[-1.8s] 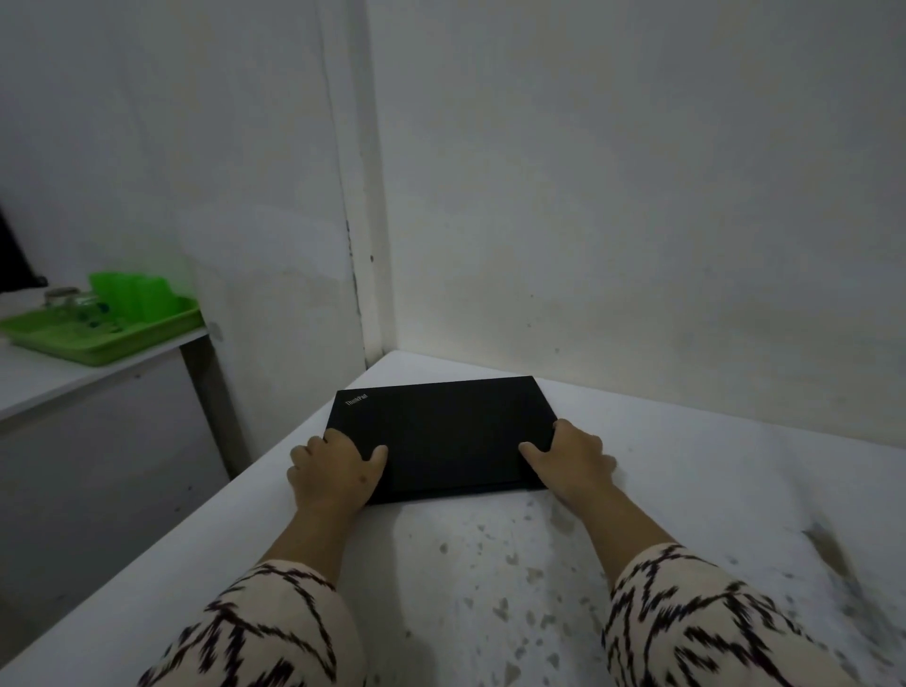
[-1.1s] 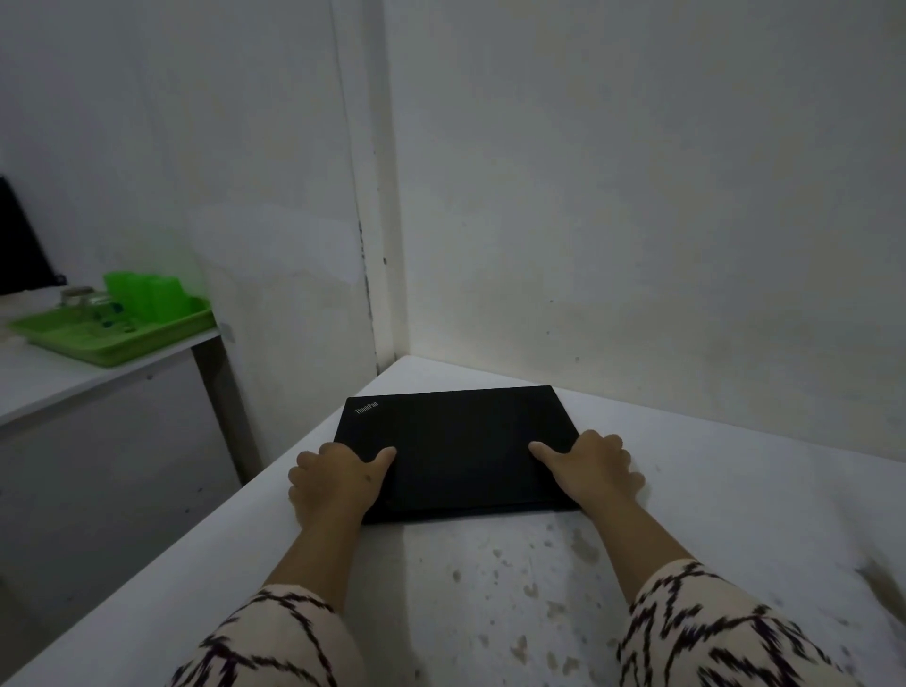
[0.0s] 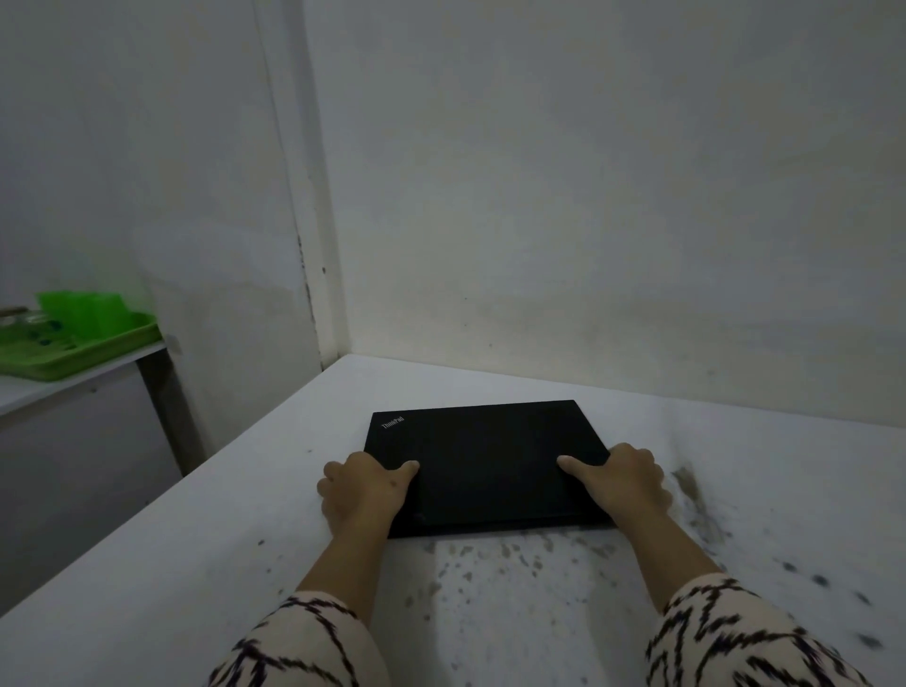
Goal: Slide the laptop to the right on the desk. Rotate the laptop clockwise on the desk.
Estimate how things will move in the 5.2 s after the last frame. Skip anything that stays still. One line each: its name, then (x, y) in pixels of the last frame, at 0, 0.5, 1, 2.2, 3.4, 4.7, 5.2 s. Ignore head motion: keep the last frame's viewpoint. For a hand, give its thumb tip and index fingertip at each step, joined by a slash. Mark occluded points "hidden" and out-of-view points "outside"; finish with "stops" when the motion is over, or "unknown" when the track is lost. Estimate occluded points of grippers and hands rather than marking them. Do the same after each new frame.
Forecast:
black ThinkPad laptop: (484, 463) (496, 486) (495, 487) (481, 495) (488, 504) (498, 512) (501, 512)
left hand: (413, 456)/(368, 472) (419, 479)/(375, 489) (438, 460)/(411, 436) (416, 462)/(391, 443) (394, 482)/(371, 475) (438, 475)/(413, 464) (442, 488)/(407, 470)
right hand: (552, 451)/(599, 472) (564, 474)/(613, 500) (582, 476)/(619, 478) (555, 461)/(575, 441) (538, 486)/(584, 448) (566, 494)/(588, 462) (568, 484)/(567, 462)

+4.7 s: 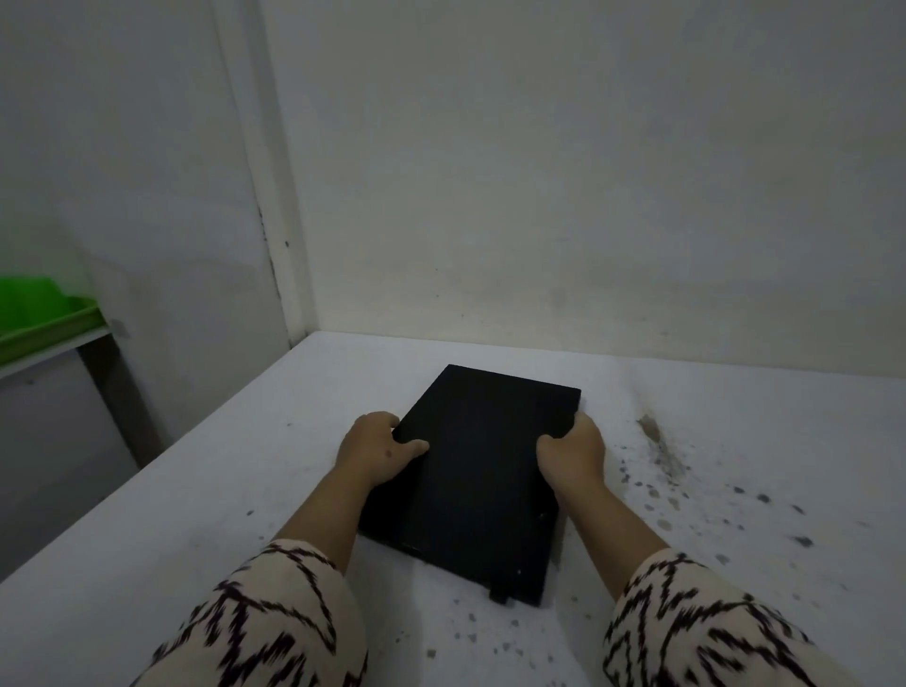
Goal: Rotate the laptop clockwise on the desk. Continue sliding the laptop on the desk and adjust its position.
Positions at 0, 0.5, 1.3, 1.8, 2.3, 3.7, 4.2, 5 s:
black ThinkPad laptop: (483, 466) (486, 465) (484, 465) (498, 467) (534, 464) (526, 468) (522, 473) (530, 505)
left hand: (424, 435)/(397, 428) (430, 446)/(393, 434) (424, 445)/(396, 458) (437, 453)/(404, 459) (478, 472)/(443, 467) (466, 408)/(433, 398) (453, 413)/(413, 404) (432, 455)/(381, 439)
right hand: (546, 444)/(564, 415) (547, 435)/(544, 417) (482, 555)/(550, 442) (527, 519)/(571, 430) (589, 494)/(609, 417) (600, 481)/(624, 456) (609, 471)/(625, 444) (640, 505)/(707, 509)

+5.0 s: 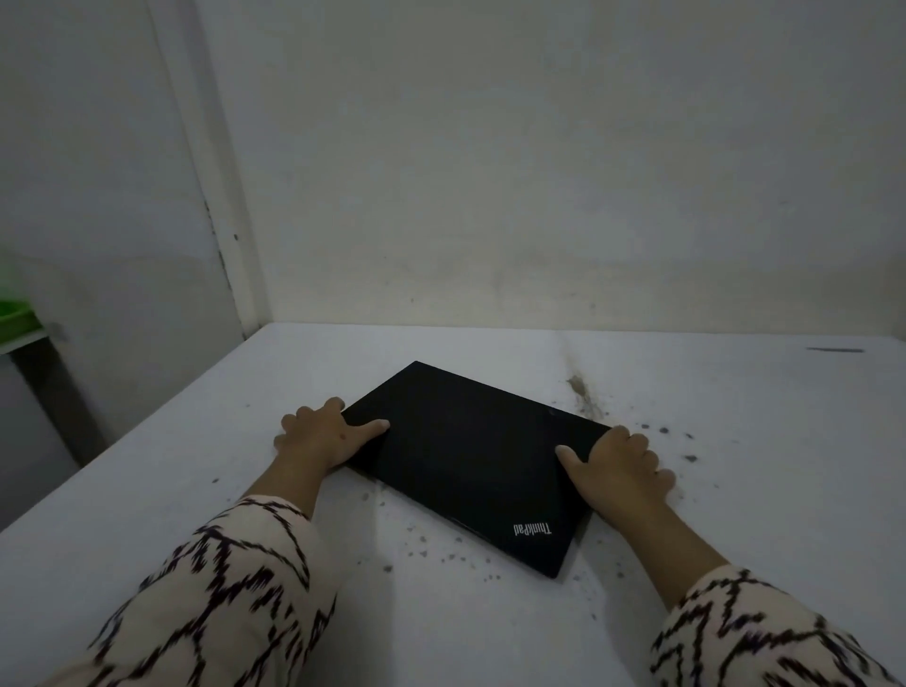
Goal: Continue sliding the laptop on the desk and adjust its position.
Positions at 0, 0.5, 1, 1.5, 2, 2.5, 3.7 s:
black ThinkPad laptop: (474, 453) (470, 466) (473, 467) (493, 461) (563, 430) (602, 421) (607, 426)
left hand: (385, 418)/(338, 411) (360, 423)/(323, 440) (372, 417)/(345, 440) (382, 415)/(357, 446) (451, 400)/(437, 423) (495, 399)/(482, 423) (505, 407)/(483, 427)
right hand: (563, 441)/(618, 441) (564, 448)/(599, 477) (553, 453)/(586, 477) (567, 442)/(607, 448) (632, 410)/(667, 408) (666, 404)/(701, 401) (673, 407)/(703, 412)

